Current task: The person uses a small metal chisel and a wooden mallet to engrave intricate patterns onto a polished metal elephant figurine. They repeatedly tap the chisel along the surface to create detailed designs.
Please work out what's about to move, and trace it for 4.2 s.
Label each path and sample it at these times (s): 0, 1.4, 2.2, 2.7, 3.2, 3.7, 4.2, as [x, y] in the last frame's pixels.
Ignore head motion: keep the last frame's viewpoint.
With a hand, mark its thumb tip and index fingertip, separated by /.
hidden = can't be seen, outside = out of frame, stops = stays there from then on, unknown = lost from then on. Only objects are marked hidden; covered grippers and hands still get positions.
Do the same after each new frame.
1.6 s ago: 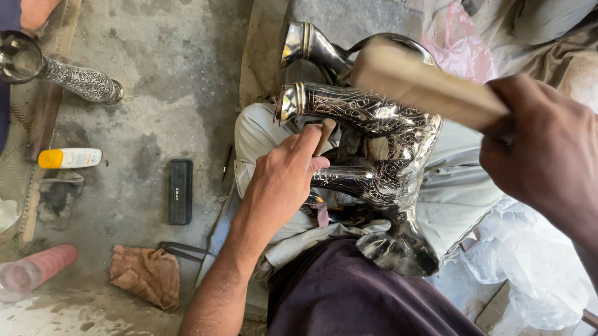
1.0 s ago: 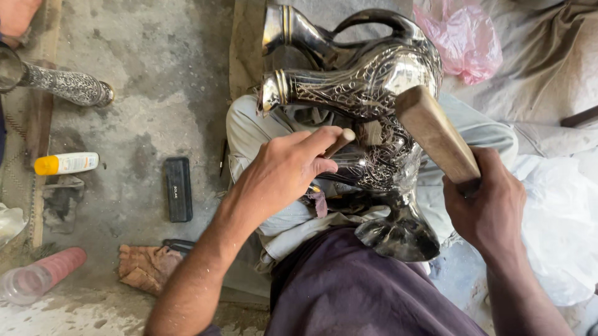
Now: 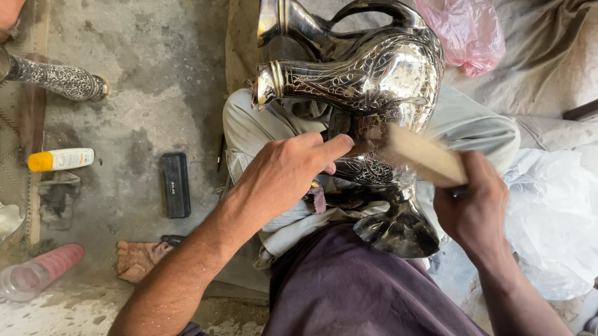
wooden mallet stick: [441, 165] [456, 122] [480, 152] [445, 183] [474, 175] [458, 177] [458, 180]
small chisel: [359, 147] [294, 157] [337, 152] [362, 164] [375, 152] [379, 157] [376, 167]
left hand: [318, 157]/[344, 145] [308, 166]/[293, 157] [331, 166]/[337, 140] [335, 158]/[363, 152] [341, 150]/[371, 142] [346, 153]/[366, 152] [345, 164]/[358, 162]
right hand: [443, 175]/[452, 156] [479, 124]/[489, 109] [492, 152]/[491, 136] [449, 190]/[455, 178] [445, 187]/[464, 172] [445, 179]/[460, 178] [443, 178]/[457, 179]

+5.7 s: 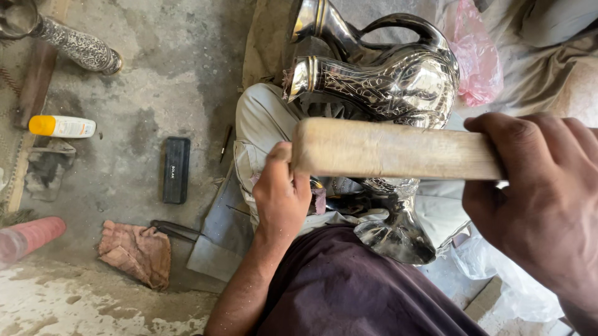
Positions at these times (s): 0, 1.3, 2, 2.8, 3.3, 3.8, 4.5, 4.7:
wooden mallet stick: [458, 155] [418, 92] [362, 173] [476, 243] [442, 236] [528, 203] [470, 200] [497, 199]
small chisel: hidden [319, 142] [282, 180] [253, 163] [295, 122] [346, 172] [343, 182] [342, 185]
engraved metal elephant figurine: [402, 119] [402, 119] [402, 119] [402, 119] [400, 141] [415, 128] stops
left hand: [304, 159]/[292, 148] [313, 159]/[315, 137] [304, 182]/[286, 170] [283, 158]/[260, 151] [321, 117]/[300, 113] [368, 178]/[351, 165] [362, 176]/[337, 166] [365, 174]/[356, 165]
right hand: [480, 156]/[478, 122] [445, 102]/[450, 84] [317, 151]/[344, 138] [454, 248]/[451, 237] [433, 242]/[420, 237] [483, 245]/[516, 221] [496, 200]/[477, 161] [519, 203]/[496, 165]

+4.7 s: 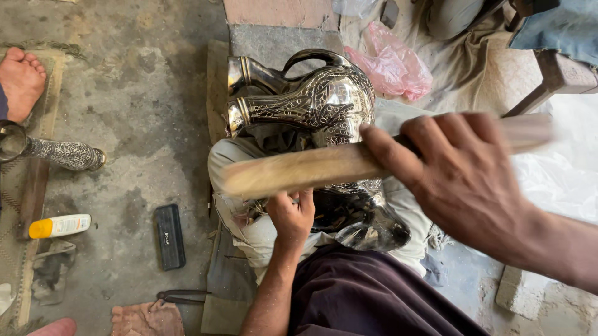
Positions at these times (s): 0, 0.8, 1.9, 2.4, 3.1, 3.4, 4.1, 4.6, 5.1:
wooden mallet stick: [385, 157] [451, 164] [395, 150] [396, 133] [449, 156] [427, 202] [445, 175] [407, 161] [439, 145]
small chisel: [293, 196] [322, 157] [288, 196] [312, 177] [351, 146] [376, 162] [323, 155] [323, 162] [323, 168]
left hand: [308, 179]/[299, 175] [330, 171]/[325, 151] [300, 177]/[284, 170] [305, 168]/[289, 164] [349, 158]/[352, 136] [350, 163]/[374, 155] [339, 157]/[337, 147] [314, 186]/[299, 178] [342, 179]/[327, 173]
right hand: [403, 153]/[369, 131] [476, 187]/[472, 150] [390, 146]/[359, 123] [426, 119]/[395, 91] [468, 176]/[472, 146] [444, 224]/[454, 195] [450, 206]/[464, 179] [437, 147]/[432, 117] [468, 139]/[463, 114]

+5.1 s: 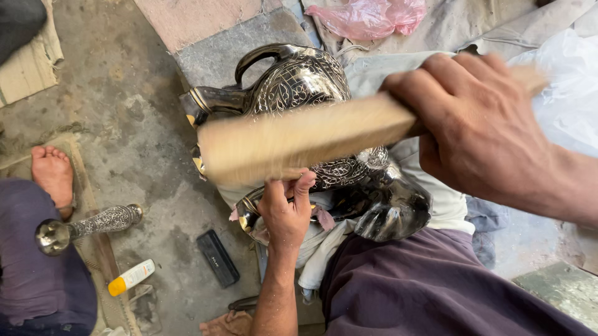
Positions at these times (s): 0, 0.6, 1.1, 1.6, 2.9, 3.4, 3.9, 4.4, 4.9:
wooden mallet stick: [378, 122] [444, 126] [451, 160] [422, 145] [421, 154] [454, 163] [425, 145] [442, 148] [460, 166]
small chisel: [292, 174] [315, 160] [313, 171] [312, 179] hidden [349, 172] [359, 169] [369, 166] [380, 162]
left hand: [313, 178]/[299, 175] [330, 167]/[317, 151] [331, 174]/[323, 166] [330, 181]/[321, 178] [322, 195]/[318, 185] [344, 182]/[355, 169] [326, 185]/[310, 179] [340, 183]/[334, 175] [357, 171]/[374, 155]
right hand: [411, 102]/[390, 78] [468, 145]/[466, 108] [470, 164]/[466, 137] [429, 154]/[423, 123] [395, 155]/[391, 145] [455, 166]/[453, 146] [428, 139]/[419, 118] [438, 148]/[426, 130] [459, 183]/[458, 159]

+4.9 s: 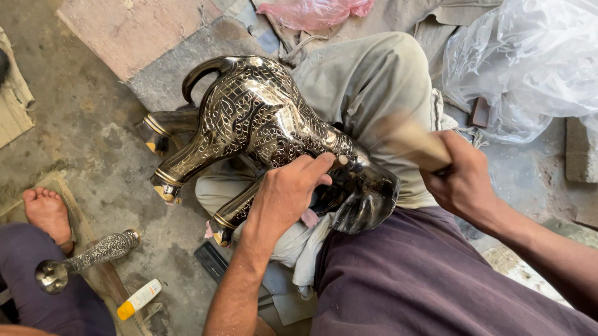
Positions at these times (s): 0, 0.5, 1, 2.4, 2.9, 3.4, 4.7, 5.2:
wooden mallet stick: [425, 149] [423, 154] [407, 157] [436, 98] [438, 136] [409, 114] [363, 88] [228, 148]
small chisel: [338, 161] [333, 165] hidden [323, 158] [310, 153] [275, 173] [240, 237] [246, 242]
left hand: [318, 174]/[331, 156] [320, 175]/[333, 157] [295, 192]/[288, 182] [317, 171]/[320, 152] [323, 163]/[312, 146] [287, 177]/[271, 167] [242, 223]/[239, 227] [246, 225]/[239, 232]
right hand: [428, 166]/[421, 142] [423, 156]/[429, 137] [394, 150]/[387, 137] [408, 152]/[423, 133] [442, 143]/[435, 127] [422, 134]/[428, 109] [366, 139]/[373, 104] [268, 152]/[195, 138]

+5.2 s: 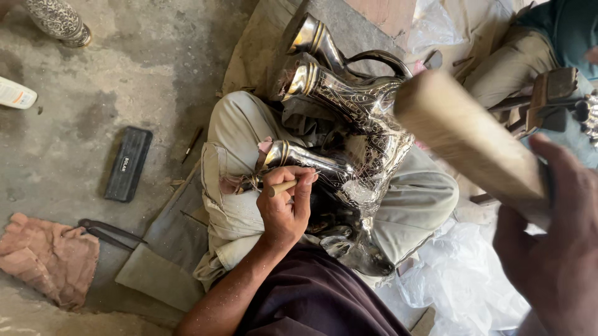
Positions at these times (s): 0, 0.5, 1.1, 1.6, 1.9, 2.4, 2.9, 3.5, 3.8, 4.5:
wooden mallet stick: [500, 163] [390, 145] [380, 127] [354, 163] [366, 169] [390, 164] [389, 161] [379, 132] [395, 133] [397, 135]
left hand: [309, 176]/[297, 173] [307, 189]/[303, 175] [306, 175]/[293, 152] [313, 187]/[303, 169] [315, 183]/[306, 169] [309, 181]/[302, 168] [314, 183]/[298, 169] [314, 173]/[298, 153] [319, 170]/[310, 164] [325, 168]/[311, 154]
right hand: [508, 192]/[543, 150] [359, 132]/[339, 123] [346, 100]/[341, 87] [345, 132]/[327, 138] [332, 148]/[333, 145] [339, 157]/[365, 144] [377, 137]/[378, 127] [406, 112]/[391, 103] [408, 116]/[389, 103] [403, 126]/[404, 113]

